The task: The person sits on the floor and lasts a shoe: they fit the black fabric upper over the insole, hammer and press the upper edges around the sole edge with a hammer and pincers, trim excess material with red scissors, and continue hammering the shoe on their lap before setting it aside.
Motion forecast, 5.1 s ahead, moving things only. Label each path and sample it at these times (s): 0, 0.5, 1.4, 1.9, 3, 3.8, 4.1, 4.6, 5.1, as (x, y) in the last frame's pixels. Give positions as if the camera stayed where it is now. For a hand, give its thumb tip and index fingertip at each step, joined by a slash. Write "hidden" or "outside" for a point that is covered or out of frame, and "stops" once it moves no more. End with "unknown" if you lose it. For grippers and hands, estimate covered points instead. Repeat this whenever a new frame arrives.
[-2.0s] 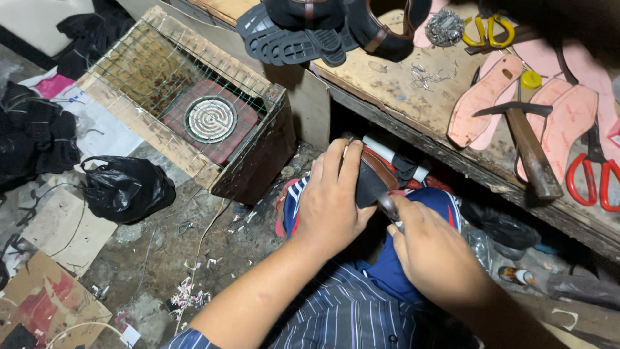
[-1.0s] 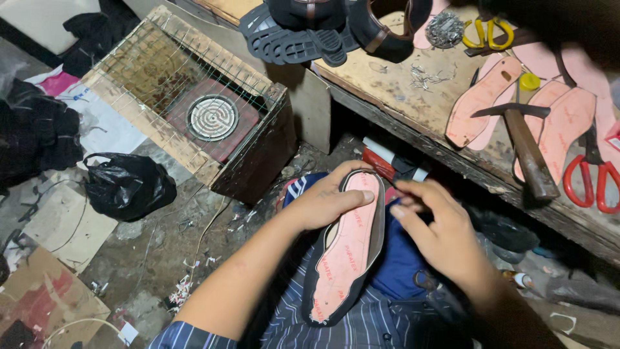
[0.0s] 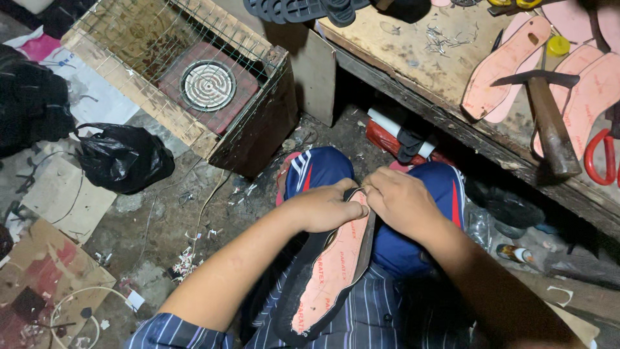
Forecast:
black shoe upper on wooden last with pink insole: (327, 267) (325, 266) (306, 253) (309, 255) (322, 263) (323, 263) (323, 262) (319, 253) (329, 182)
red-handled scissors: (607, 143) (607, 143) (607, 137) (546, 186) (431, 204) (420, 202) (420, 202) (516, 144) (547, 143)
left hand: (365, 212)/(353, 187) (365, 215)/(365, 197) (333, 191)/(348, 175) (349, 197)/(365, 178) (364, 210)/(385, 195) (364, 204)/(377, 191) (366, 204)/(382, 191) (358, 197)/(373, 181) (317, 128)/(313, 97)
right hand: (368, 189)/(369, 184) (371, 200)/(369, 186) (570, 158)/(583, 145) (504, 206)/(538, 176) (422, 236)/(441, 211) (416, 233)/(438, 202) (414, 232)/(431, 198) (510, 157)/(539, 141) (543, 132)/(568, 106)

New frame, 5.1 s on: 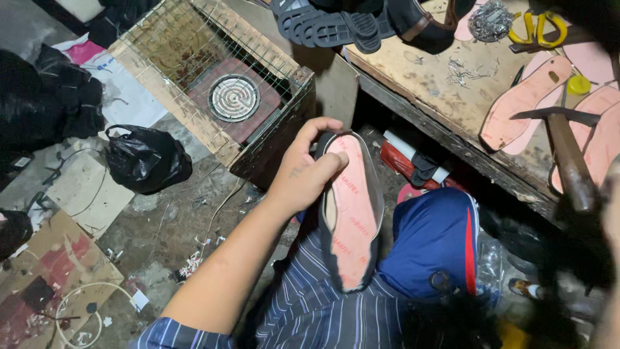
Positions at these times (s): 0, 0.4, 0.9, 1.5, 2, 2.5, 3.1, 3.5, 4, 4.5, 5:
black shoe upper on wooden last with pink insole: (350, 211) (385, 208) (378, 210) (375, 218) (373, 220) (379, 205) (382, 205) (383, 207) (392, 205) (391, 207) (397, 204)
metal pincers: (445, 284) (445, 284) (447, 287) (374, 260) (367, 254) (368, 235) (399, 232) (396, 231) (400, 232) (412, 233) (410, 242)
red-handled scissors: (594, 182) outside stops
left hand: (343, 159)/(341, 128) (351, 192)/(335, 173) (337, 221)/(350, 199) (335, 236)/(353, 215) (334, 241)/(350, 220) (351, 220)/(354, 198) (358, 223)/(364, 197) (356, 219)/(362, 196) (386, 214)/(388, 180) (383, 222)/(385, 190) (394, 217)/(403, 188)
right hand: (567, 179)/(593, 155) (422, 210)/(423, 191) (432, 301)/(449, 273) (375, 276)/(374, 243) (369, 272)/(375, 255) (370, 251)/(382, 244) (404, 249)/(417, 231) (399, 246)/(405, 233) (399, 249)/(403, 222) (419, 252)/(421, 233) (410, 252)/(398, 239)

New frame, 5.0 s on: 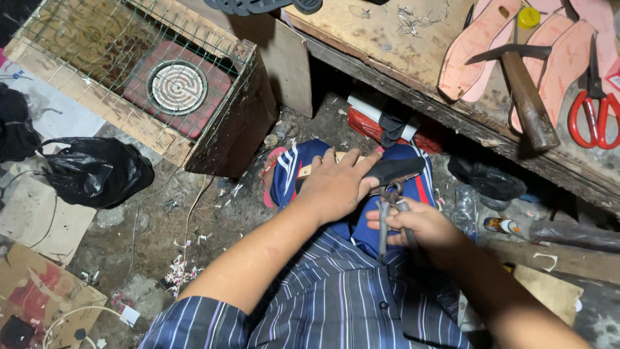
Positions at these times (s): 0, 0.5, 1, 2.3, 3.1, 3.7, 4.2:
black shoe upper on wooden last with pink insole: (373, 171) (373, 170) (382, 170) (399, 168) (380, 172) (366, 174) (372, 175)
metal pincers: (392, 206) (399, 197) (405, 249) stops
wooden-handled hammer: (523, 92) (523, 92) (523, 92) (446, 188) (402, 201) (430, 186) (429, 186)
left hand: (373, 185)/(376, 153) (387, 180)/(377, 161) (398, 172)/(376, 160) (390, 203)/(379, 141) (354, 181)/(354, 161) (338, 178)/(338, 160) (336, 179)/(338, 163)
right hand: (394, 217)/(380, 206) (403, 212)/(403, 185) (423, 248)/(424, 210) (430, 204)/(434, 207) (396, 213)/(405, 201) (408, 203)/(411, 200) (425, 211)/(429, 211)

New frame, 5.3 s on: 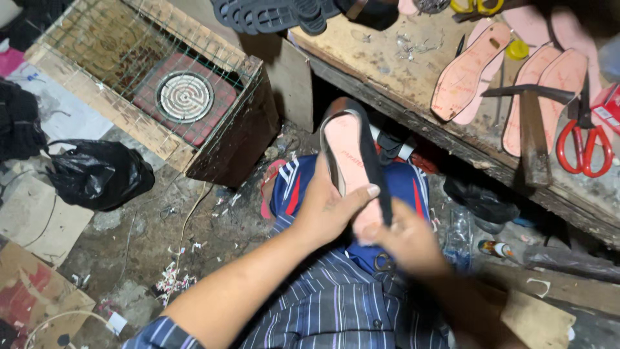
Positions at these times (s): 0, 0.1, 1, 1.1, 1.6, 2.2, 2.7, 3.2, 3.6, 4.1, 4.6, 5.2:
black shoe upper on wooden last with pink insole: (355, 173) (366, 177) (366, 198) (366, 197) (373, 193) (375, 192) (374, 187) (377, 189) (353, 181) (350, 178) (349, 181) (338, 181)
metal pincers: (389, 265) (391, 260) (401, 217) (397, 215) (398, 215) (402, 213) (397, 203) (395, 208) (371, 222) (361, 216) (353, 214) (345, 213)
left hand: (372, 190)/(345, 131) (377, 184)/(369, 130) (377, 217)/(387, 191) (377, 213)/(385, 186) (384, 205)/(384, 173) (392, 196)/(383, 169) (385, 195)/(383, 162) (365, 210)/(387, 167) (337, 208)/(333, 166) (332, 217)/(334, 176) (324, 212)/(331, 168) (325, 212)/(334, 178)
right hand: (370, 227)/(369, 205) (369, 263)/(374, 230) (398, 232)/(412, 228) (396, 228)/(410, 227) (398, 228)/(412, 228) (418, 223)/(422, 220) (396, 214)/(407, 206) (398, 222)/(407, 211) (370, 237)/(361, 232) (367, 235)/(368, 236) (360, 232)/(360, 201) (343, 220)/(347, 210)

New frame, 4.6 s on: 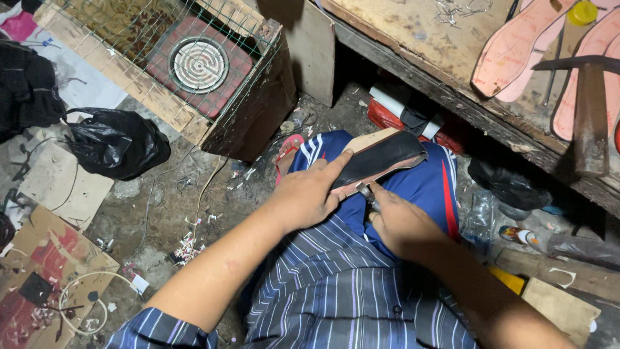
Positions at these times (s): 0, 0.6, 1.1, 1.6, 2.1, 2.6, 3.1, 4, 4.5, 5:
black shoe upper on wooden last with pink insole: (368, 162) (356, 162) (364, 167) (368, 167) (370, 167) (369, 165) (374, 163) (378, 159) (377, 157) (384, 157)
metal pincers: (369, 196) (359, 195) (357, 203) (363, 204) (372, 199) (370, 197) (378, 192) (384, 186) (410, 236) (412, 248)
left hand: (338, 194)/(349, 148) (340, 195)/(351, 158) (343, 186)/(353, 161) (346, 194)/(355, 166) (354, 192)/(363, 163) (359, 184)/(371, 158) (364, 184)/(374, 153) (370, 179)/(378, 147) (370, 176)/(367, 140) (389, 163)/(359, 154)
right hand: (375, 216)/(377, 183) (358, 203)/(364, 192) (368, 227)/(372, 209) (368, 226)/(376, 217) (378, 212)/(386, 190) (386, 210)/(389, 206) (396, 204)/(394, 194) (392, 203)/(400, 200) (416, 255)/(407, 223) (464, 221)/(473, 190)

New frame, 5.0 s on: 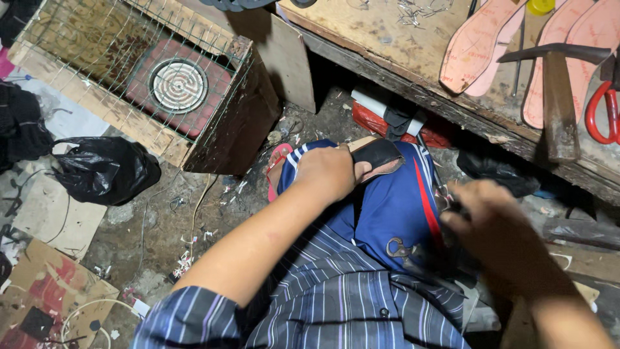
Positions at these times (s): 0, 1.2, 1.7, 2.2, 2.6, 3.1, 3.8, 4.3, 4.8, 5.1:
black shoe upper on wooden last with pink insole: (363, 161) (349, 193) (345, 193) (342, 191) (333, 192) (334, 170) (343, 168) (349, 164) stops
wooden-handled hammer: (559, 99) (414, 214) (382, 216) (369, 204) (373, 210) (391, 186) (360, 193) (381, 191) (375, 189) (414, 182)
left hand: (367, 167)/(338, 160) (336, 206)/(354, 172) (336, 207)/(350, 171) (315, 217)/(336, 172) (317, 216)/(336, 173) (300, 184)/(313, 152) (303, 192)/(314, 159) (306, 191)/(320, 156) stops
right hand: (447, 219)/(453, 187) (421, 235)/(425, 228) (377, 228)/(392, 219) (371, 227)/(388, 224) (370, 233)/(365, 194) (399, 213)/(409, 171) (371, 219)/(376, 182) (391, 212)/(399, 176) (385, 210)/(392, 176) (417, 204)/(433, 164)

